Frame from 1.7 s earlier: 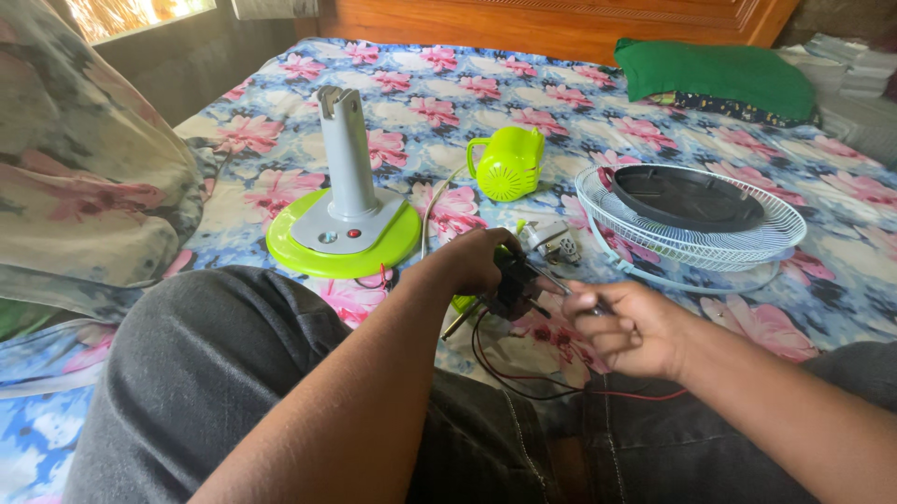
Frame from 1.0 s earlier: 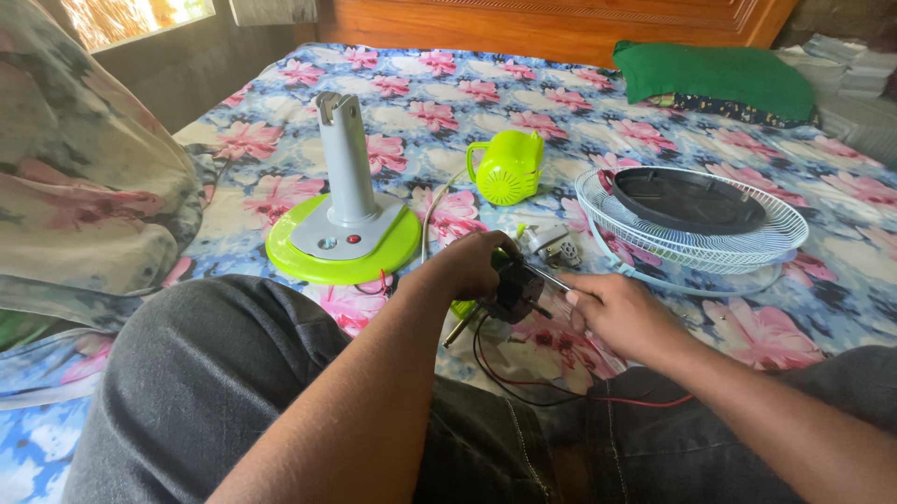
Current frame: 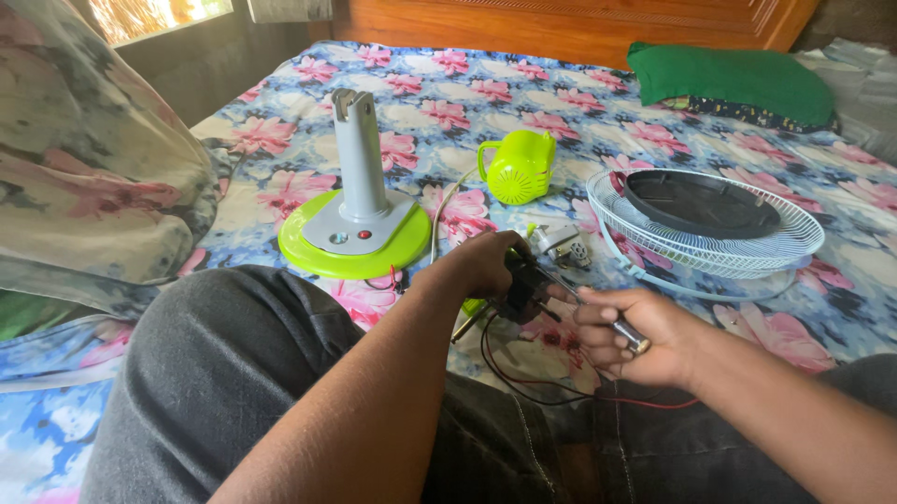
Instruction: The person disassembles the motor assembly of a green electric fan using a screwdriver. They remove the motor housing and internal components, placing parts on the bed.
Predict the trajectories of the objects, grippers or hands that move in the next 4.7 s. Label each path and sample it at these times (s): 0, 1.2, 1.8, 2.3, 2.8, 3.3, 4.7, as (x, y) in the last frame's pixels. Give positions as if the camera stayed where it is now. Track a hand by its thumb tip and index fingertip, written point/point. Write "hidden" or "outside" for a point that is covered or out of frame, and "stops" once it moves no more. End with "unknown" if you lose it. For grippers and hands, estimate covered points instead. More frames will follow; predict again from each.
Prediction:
clear-handled screwdriver: (594, 311) (580, 295) (583, 293) (593, 305) stops

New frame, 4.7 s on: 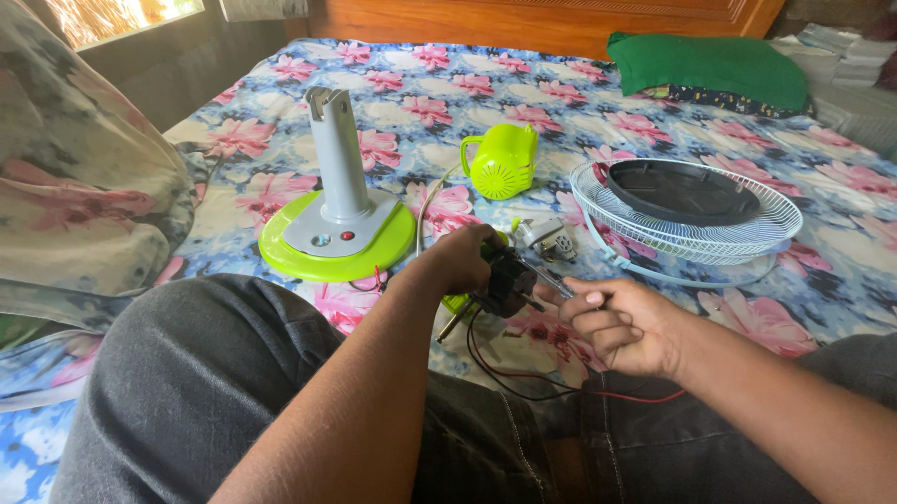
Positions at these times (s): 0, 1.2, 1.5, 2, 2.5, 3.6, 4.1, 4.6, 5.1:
black fan motor with green mount: (502, 281) (500, 284) (503, 283) (505, 286) (504, 284) (510, 291) (512, 292) (512, 296) (503, 283)
clear-handled screwdriver: (577, 297) (573, 294) (580, 305) (579, 303) (584, 299) (588, 320) (592, 328) (570, 275) (607, 326)
left hand: (481, 288)/(499, 248) (482, 293)/(503, 252) (483, 294)/(503, 253) (485, 297)/(505, 252) (484, 293)/(507, 252) (492, 289)/(515, 259) (497, 291)/(517, 262) (503, 292)/(521, 265) (481, 279)/(507, 243)
right hand: (571, 282)/(540, 293) (563, 284)/(531, 290) (565, 288)/(547, 296) (564, 286)/(538, 287) (561, 282)/(551, 300) (562, 298)/(566, 315) (555, 301)/(562, 307) (546, 284)/(552, 291) (570, 293)/(567, 294)

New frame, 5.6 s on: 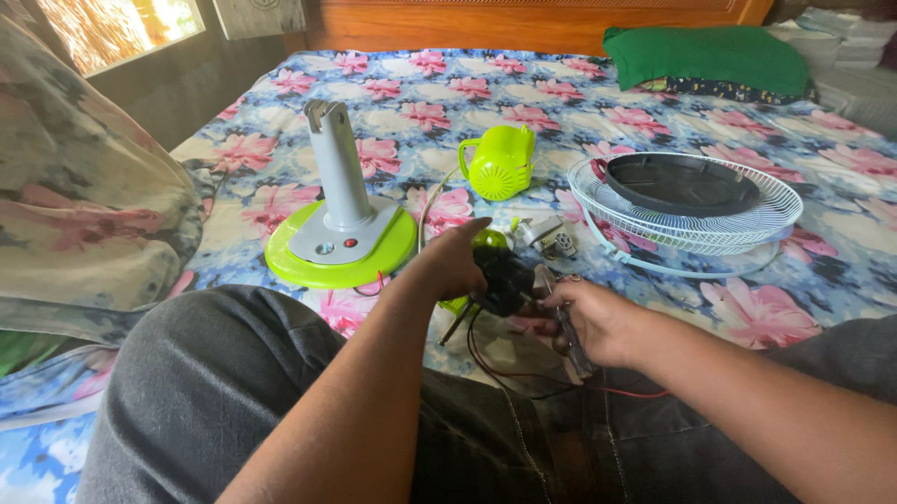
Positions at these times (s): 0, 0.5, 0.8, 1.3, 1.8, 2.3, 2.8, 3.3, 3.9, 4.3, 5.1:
black fan motor with green mount: (500, 279) (507, 259) (505, 271) (478, 219) (489, 238) (483, 274) stops
clear-handled screwdriver: (566, 328) (570, 280) (567, 284) (569, 277) (592, 292) (556, 284) (553, 297) (552, 298) (555, 302) (546, 290) (559, 298)
left hand: (480, 288)/(486, 217) (523, 237)/(480, 209) (520, 239)/(482, 222) (450, 188)/(437, 201) (480, 206)/(444, 210) (474, 244)/(451, 245) (474, 242)/(456, 250) (479, 247)/(454, 248) (483, 248)/(462, 242) (485, 249)/(471, 239) (498, 250)/(474, 236)
right hand: (546, 298)/(529, 299) (548, 267)/(537, 237) (554, 276)/(539, 249) (571, 260)/(552, 238) (585, 279)/(574, 263) (549, 285)/(550, 303) (547, 287)/(532, 303) (542, 289)/(523, 303) (542, 280)/(520, 298) (537, 289)/(533, 306) (546, 279)/(524, 295)

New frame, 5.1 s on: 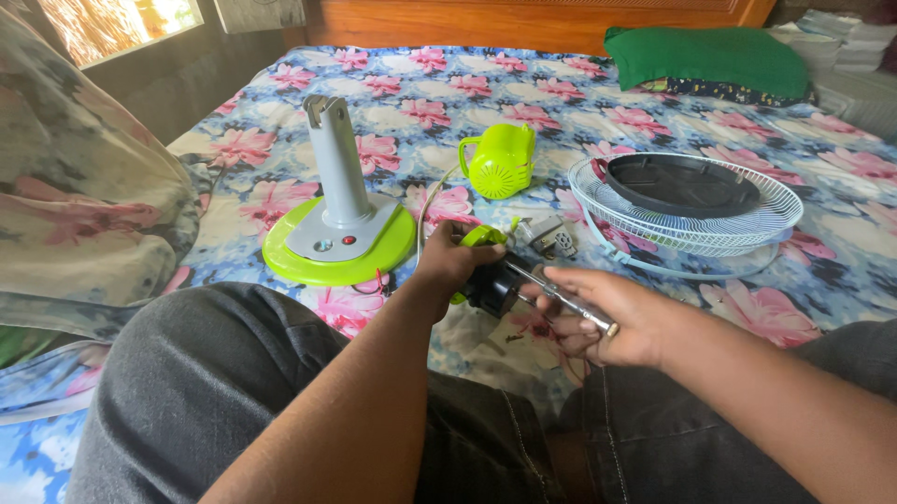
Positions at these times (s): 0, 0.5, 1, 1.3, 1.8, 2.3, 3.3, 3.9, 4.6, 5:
clear-handled screwdriver: (562, 297) (565, 297) (562, 305) (557, 306) (559, 308) (571, 294) (552, 290) (548, 283) stops
left hand: (501, 248)/(477, 234) (502, 252)/(479, 237) (501, 252)/(477, 237) (502, 254)/(478, 237) (498, 255)/(475, 238) (489, 248)/(474, 241) (474, 236)/(458, 234) (484, 240)/(459, 233) (492, 269)/(472, 236) (490, 266)/(469, 235)
right hand: (549, 278)/(527, 294) (550, 279)/(529, 298) (545, 291)/(527, 303) (544, 297)/(523, 304) (546, 296)/(519, 291) (557, 281)/(540, 268) (551, 280)/(532, 289) (544, 283)/(531, 296) (548, 283)/(531, 292) (554, 280)/(539, 282)

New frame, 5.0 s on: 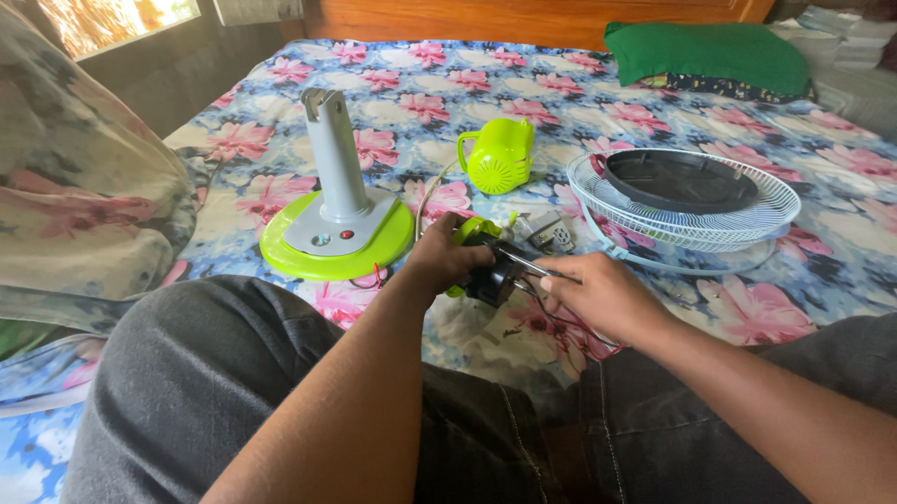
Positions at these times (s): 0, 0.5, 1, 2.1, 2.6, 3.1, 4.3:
clear-handled screwdriver: (551, 276) (556, 275) (554, 282) (563, 299) (565, 296) (557, 283) (570, 288)
left hand: (492, 260)/(471, 229) (495, 259)/(476, 231) (495, 263)/(477, 230) (494, 262)/(476, 231) (495, 264)/(478, 234) (496, 257)/(478, 213) (497, 262)/(495, 221)
right hand: (556, 274)/(541, 276) (551, 282)/(533, 268) (550, 282)/(532, 292) (551, 287)/(532, 294) (553, 285)/(535, 288) (556, 268)/(523, 277) (550, 266)/(520, 286)

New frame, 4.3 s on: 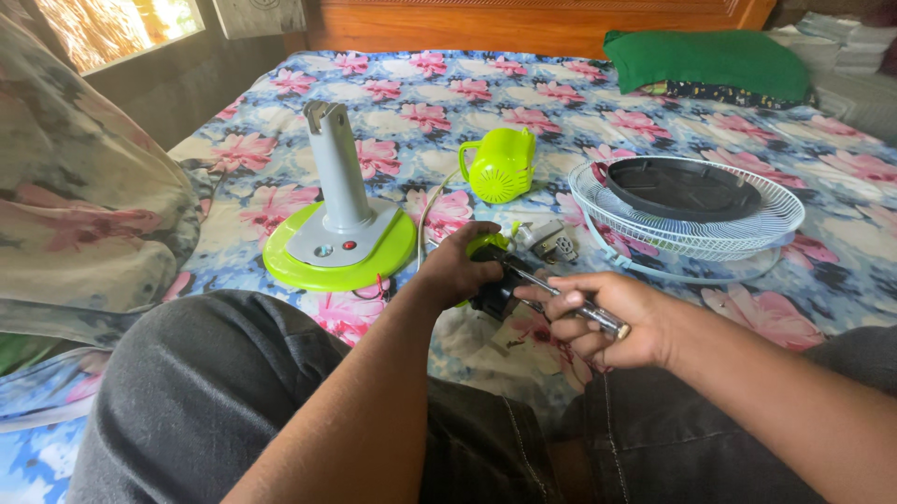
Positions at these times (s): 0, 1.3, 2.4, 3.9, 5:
clear-handled screwdriver: (570, 300) (554, 289) (568, 299) (562, 290) (556, 288)
right hand: (550, 278)/(520, 298) (544, 291)/(530, 291) (550, 283)/(525, 298) (554, 297)/(568, 297) (544, 292)/(562, 298)

